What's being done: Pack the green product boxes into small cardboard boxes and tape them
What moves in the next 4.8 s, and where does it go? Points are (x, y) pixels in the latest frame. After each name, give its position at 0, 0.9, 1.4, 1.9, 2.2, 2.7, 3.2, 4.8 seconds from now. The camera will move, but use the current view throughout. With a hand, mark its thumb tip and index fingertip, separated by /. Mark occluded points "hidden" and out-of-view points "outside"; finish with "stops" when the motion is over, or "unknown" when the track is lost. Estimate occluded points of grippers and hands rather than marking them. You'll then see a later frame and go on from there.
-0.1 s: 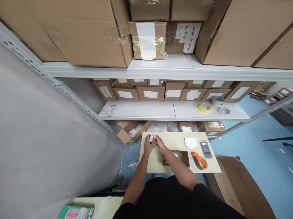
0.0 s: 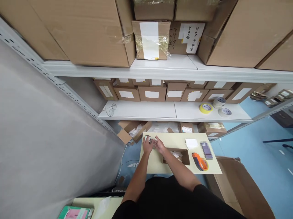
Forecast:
small brown cardboard box: (177, 156) (177, 156) (177, 156) (181, 158) (184, 161) (190, 165) outside hidden
green and pink product box: (150, 142) (169, 145) (173, 154) (174, 155) (175, 159) (174, 159) (182, 188) outside
left hand: (153, 140)/(149, 136) (161, 145)/(159, 140) (169, 156)/(165, 146) (171, 160)/(170, 150) (173, 161)/(172, 155) (178, 170)/(178, 173) (188, 214)/(190, 217) outside
right hand: (156, 136)/(154, 136) (182, 147)/(182, 143) (185, 154)/(187, 147) (186, 158)/(186, 148) (190, 160)/(191, 151) (200, 169)/(197, 157) (209, 189)/(201, 176) outside

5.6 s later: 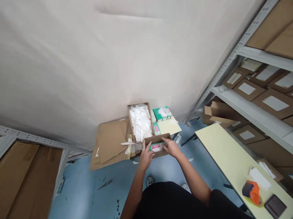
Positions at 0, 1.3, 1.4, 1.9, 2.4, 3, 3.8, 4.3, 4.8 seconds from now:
small brown cardboard box: (157, 146) (256, 151) (252, 146) (243, 146) (241, 145) (244, 145) (238, 146) (244, 152) (244, 151)
green and pink product box: (157, 147) (246, 152) (243, 147) (237, 149) (235, 148) (238, 147) hidden hidden hidden
orange and blue tape dispenser: (252, 193) (252, 193) (252, 193) (252, 193) (252, 193) (252, 193) (252, 193) (246, 183) (246, 173)
left hand: (153, 154)/(154, 156) (233, 147)/(234, 149) (232, 145)/(236, 146) (228, 144)/(231, 140) (230, 145)/(228, 144) (232, 145)/(237, 138) (226, 147)/(229, 144) (226, 149)/(233, 147) (223, 150)/(233, 149)
right hand: (165, 147)/(161, 139) (260, 166)/(267, 161) (256, 162)/(266, 159) (242, 159)/(252, 162) (237, 157)/(239, 156) (238, 158)/(256, 159) (240, 162)/(243, 158) (244, 176)/(246, 177) unknown

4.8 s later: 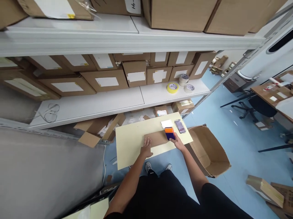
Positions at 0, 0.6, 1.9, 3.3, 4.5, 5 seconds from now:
orange and blue tape dispenser: (169, 137) (162, 137) (167, 135) (163, 132) (162, 136) (163, 137)
left hand: (151, 153)/(151, 139) (152, 136)/(153, 133) (139, 135)/(140, 136) (143, 141)/(143, 138) (137, 142)/(138, 143) (141, 141)/(143, 143)

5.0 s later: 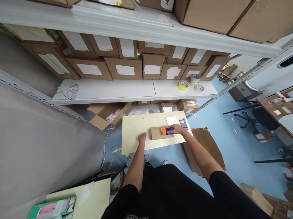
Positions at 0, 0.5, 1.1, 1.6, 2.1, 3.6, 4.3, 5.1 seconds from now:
small brown cardboard box: (161, 133) (161, 133) (161, 132) (161, 132) hidden hidden (164, 129) (141, 133)
orange and blue tape dispenser: (167, 131) (168, 130) (167, 131) (174, 131) (181, 131) (165, 128) (182, 126) (142, 132)
left hand: (146, 131)/(147, 133) (153, 134)/(146, 132) (157, 138)/(155, 125) (156, 137)/(155, 126) unknown
right hand: (167, 132)/(170, 131) (167, 132)/(170, 130) (166, 134)/(170, 131) (174, 133)/(179, 131) (181, 132)/(183, 131) (163, 128)/(165, 125) (181, 126)/(185, 126) (142, 132)/(147, 130)

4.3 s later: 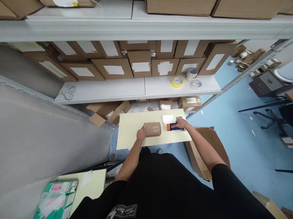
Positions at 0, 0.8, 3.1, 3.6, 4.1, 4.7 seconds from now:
small brown cardboard box: (152, 130) (133, 132) (138, 128) (138, 127) (137, 128) (147, 122)
orange and blue tape dispenser: (173, 127) (135, 131) (157, 128) (157, 129) (163, 131) (163, 131)
left hand: (145, 126)/(146, 128) (123, 127)/(127, 129) (129, 124)/(132, 124) (129, 124)/(132, 124) (130, 124)/(132, 123) (141, 130)/(139, 126)
right hand: (171, 127)/(176, 126) (130, 131)/(137, 129) (153, 128)/(158, 125) (154, 130)/(157, 131) (145, 128)/(146, 127) (151, 134)/(154, 127)

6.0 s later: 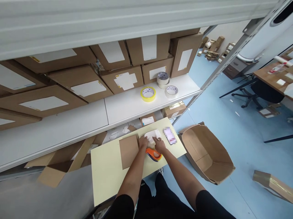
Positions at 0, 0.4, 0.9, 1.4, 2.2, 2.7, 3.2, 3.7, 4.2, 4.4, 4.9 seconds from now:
white shipping label: (151, 137) (149, 138) (139, 152) (125, 152) (132, 178) (128, 173) (136, 179) (128, 176) (82, 169) (54, 186) outside
white label backing paper: hidden hidden hidden hidden hidden hidden hidden hidden (114, 164) (97, 165) (54, 170)
left hand: (147, 136)/(147, 137) (143, 140)/(143, 143) (132, 151)/(130, 157) (131, 159)/(128, 158) (137, 186)/(136, 179) (133, 177)/(131, 171) (137, 182)/(141, 177) (128, 178)/(131, 171) (67, 181)/(74, 178) (41, 198)/(51, 191) outside
right hand: (157, 146)/(153, 137) (159, 140)/(155, 132) (148, 143)/(149, 144) (155, 147)/(152, 142) (138, 168)/(139, 167) (133, 174)/(136, 172) (136, 179)/(137, 178) (128, 176)/(131, 176) (122, 163)/(127, 162) (101, 165)/(107, 164) (54, 171)/(59, 169)

